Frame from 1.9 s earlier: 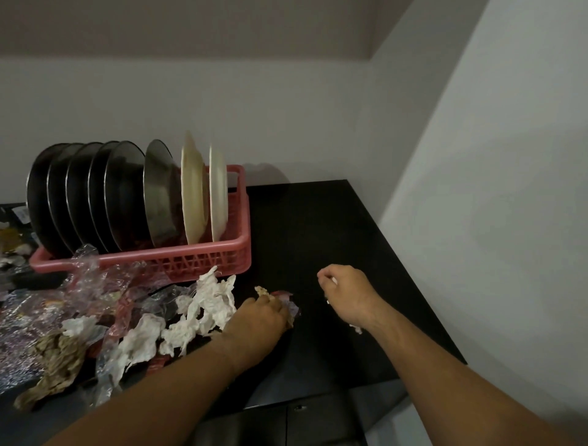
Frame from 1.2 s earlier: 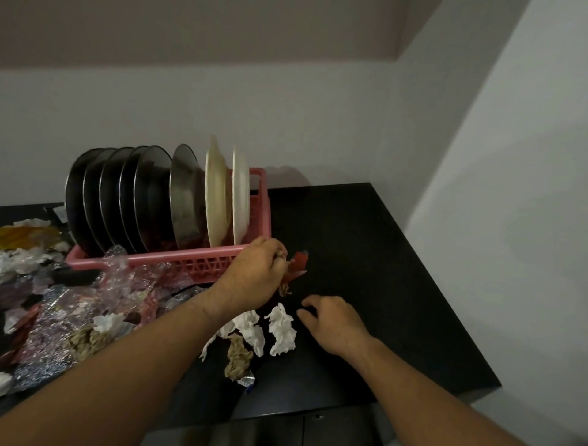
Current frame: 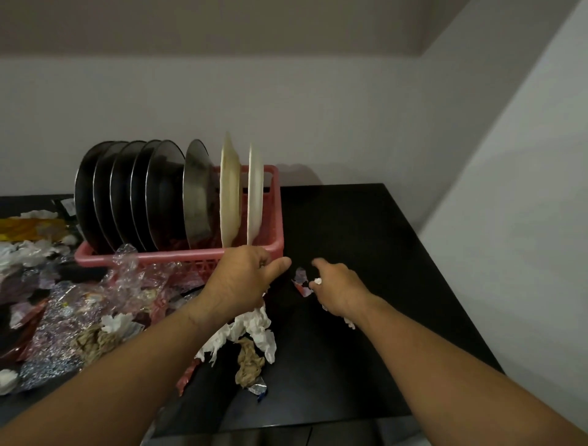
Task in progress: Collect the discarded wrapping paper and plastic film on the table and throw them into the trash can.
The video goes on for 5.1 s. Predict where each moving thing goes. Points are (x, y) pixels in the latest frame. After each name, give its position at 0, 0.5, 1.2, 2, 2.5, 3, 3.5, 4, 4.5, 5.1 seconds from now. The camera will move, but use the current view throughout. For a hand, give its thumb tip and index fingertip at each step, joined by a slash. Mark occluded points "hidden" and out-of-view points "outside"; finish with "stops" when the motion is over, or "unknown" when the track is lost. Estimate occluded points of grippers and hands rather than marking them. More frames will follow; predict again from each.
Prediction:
small crumpled white tissue: (323, 296) (296, 287) outside hidden outside outside outside outside outside hidden
left hand: (289, 258)/(270, 279) (300, 265)/(281, 286) (188, 295)/(164, 318) outside outside outside outside outside outside (67, 424)/(84, 417)
right hand: (310, 288)/(311, 266) (297, 293)/(300, 289) (219, 311)/(224, 326) outside outside outside outside outside outside outside/(215, 431)

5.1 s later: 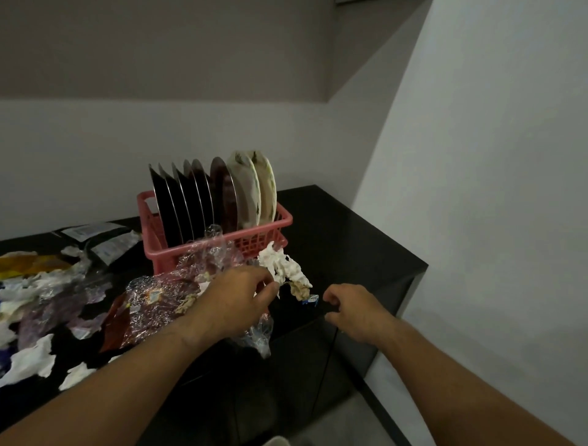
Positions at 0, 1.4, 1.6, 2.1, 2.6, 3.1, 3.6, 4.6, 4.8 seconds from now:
crumpled white tissue piece: (294, 273) (292, 266) (296, 269) (320, 240) (333, 250) (332, 259) (339, 260) (331, 254) (320, 253)
long torn white tissue: (272, 260) (279, 252) (278, 251) (281, 251) (275, 249) (277, 252) (276, 256) (280, 258) (284, 261)
left hand: (280, 280)/(275, 288) (284, 258)/(286, 261) (280, 256)/(286, 258) (295, 251)/(290, 247) (300, 253)/(296, 248) (296, 252)/(291, 249) (288, 257)/(286, 254) (289, 246)/(284, 249) (286, 230)/(288, 232)
right hand: (324, 314)/(321, 297) (294, 274)/(302, 274) (309, 267)/(306, 267) (332, 230)/(329, 237) (332, 238)/(336, 243) (326, 268)/(332, 251) (336, 265)/(338, 260) (329, 243)/(325, 251) (319, 249)/(311, 244)

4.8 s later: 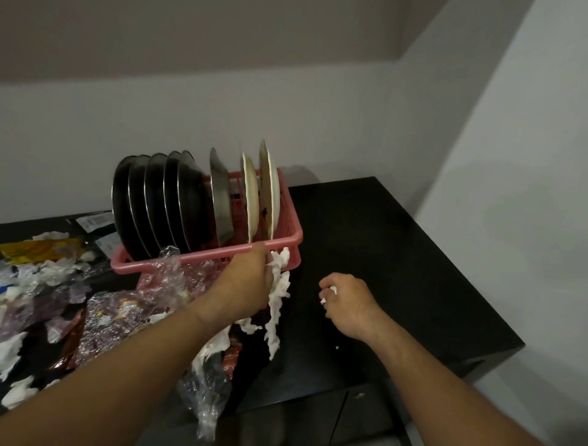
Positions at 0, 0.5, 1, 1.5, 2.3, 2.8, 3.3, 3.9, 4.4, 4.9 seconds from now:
crumpled white tissue piece: (328, 294) (301, 371) outside outside outside outside outside hidden hidden hidden
left hand: (269, 263)/(271, 267) (238, 292)/(222, 292) outside outside outside outside outside (145, 396)/(170, 362) (200, 312)/(212, 291) (238, 280)/(240, 270)
right hand: (323, 292)/(318, 279) (265, 289)/(271, 322) outside outside outside outside outside (244, 405)/(256, 360) (270, 320)/(274, 299) (276, 290)/(280, 289)

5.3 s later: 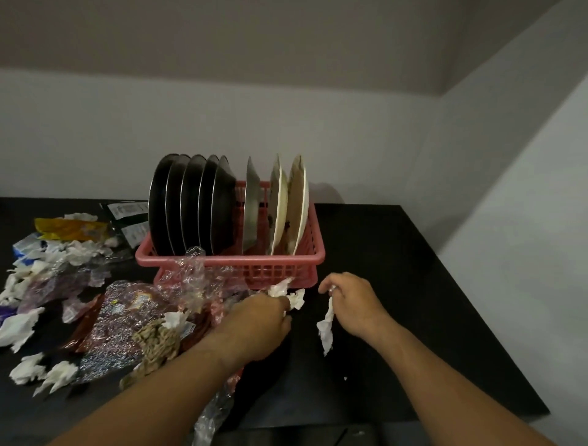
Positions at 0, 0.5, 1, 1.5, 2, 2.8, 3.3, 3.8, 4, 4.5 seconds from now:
long torn white tissue: (327, 326) (338, 350) (310, 295) (321, 301) (360, 301) (228, 416) outside outside outside outside
small white tissue scrap: (287, 293) (288, 295) (280, 291) (292, 286) (254, 306) (165, 370) outside outside outside outside
left hand: (291, 310)/(289, 302) (282, 315)/(282, 307) (262, 292)/(263, 303) (290, 302)/(284, 293) (286, 295)/(285, 297) (207, 340)/(214, 353) outside outside outside outside
right hand: (334, 287)/(315, 291) (336, 349)/(333, 331) (305, 292)/(300, 288) (306, 309)/(313, 302) (342, 302)/(349, 301) (267, 387)/(266, 366) outside outside outside outside

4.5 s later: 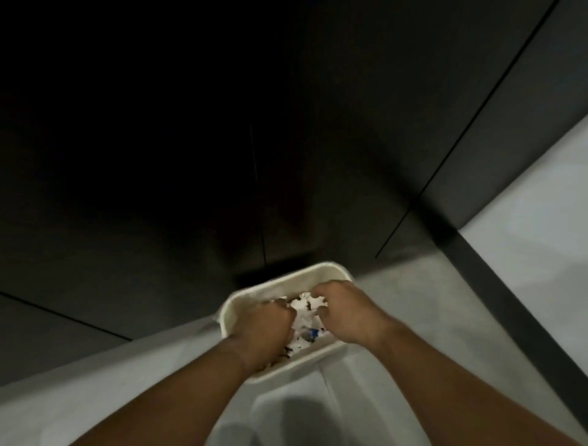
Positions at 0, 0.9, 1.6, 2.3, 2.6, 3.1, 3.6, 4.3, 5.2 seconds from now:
long torn white tissue: (314, 303) (314, 291) stops
left hand: (292, 320)/(289, 316) (310, 270)/(303, 235) unknown
right hand: (320, 310)/(307, 295) (354, 231)/(336, 205) unknown

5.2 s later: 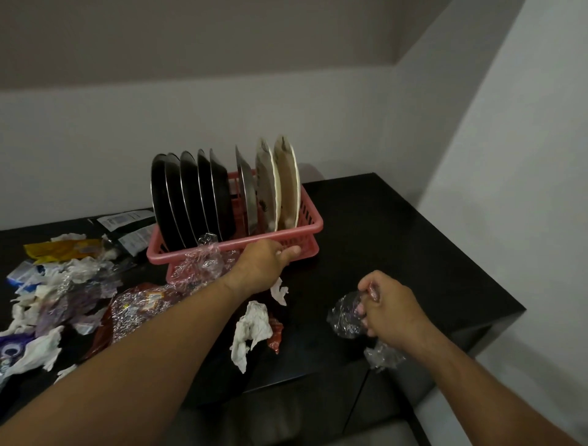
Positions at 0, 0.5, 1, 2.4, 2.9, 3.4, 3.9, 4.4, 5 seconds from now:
clear plastic film: (363, 326) (347, 352) (336, 370) (354, 358) (321, 375) outside outside outside outside
large crumpled white tissue: (250, 333) (250, 333) (250, 333) (262, 277) (254, 305) (165, 347) outside outside outside
small twisted white tissue: (278, 287) (252, 275) (248, 287) hidden hidden hidden hidden hidden hidden
small red wrapper: (275, 335) (275, 335) (275, 335) hidden (244, 330) hidden hidden hidden hidden
left hand: (298, 249)/(285, 269) (256, 285)/(260, 279) (254, 299)/(255, 294) (257, 263)/(254, 279) (236, 282)/(249, 298) (174, 337)/(183, 332) outside outside outside
right hand: (363, 296)/(355, 291) (328, 310)/(321, 302) (286, 327)/(289, 316) (327, 302)/(314, 307) (296, 300)/(298, 328) (243, 357)/(246, 328) outside outside outside

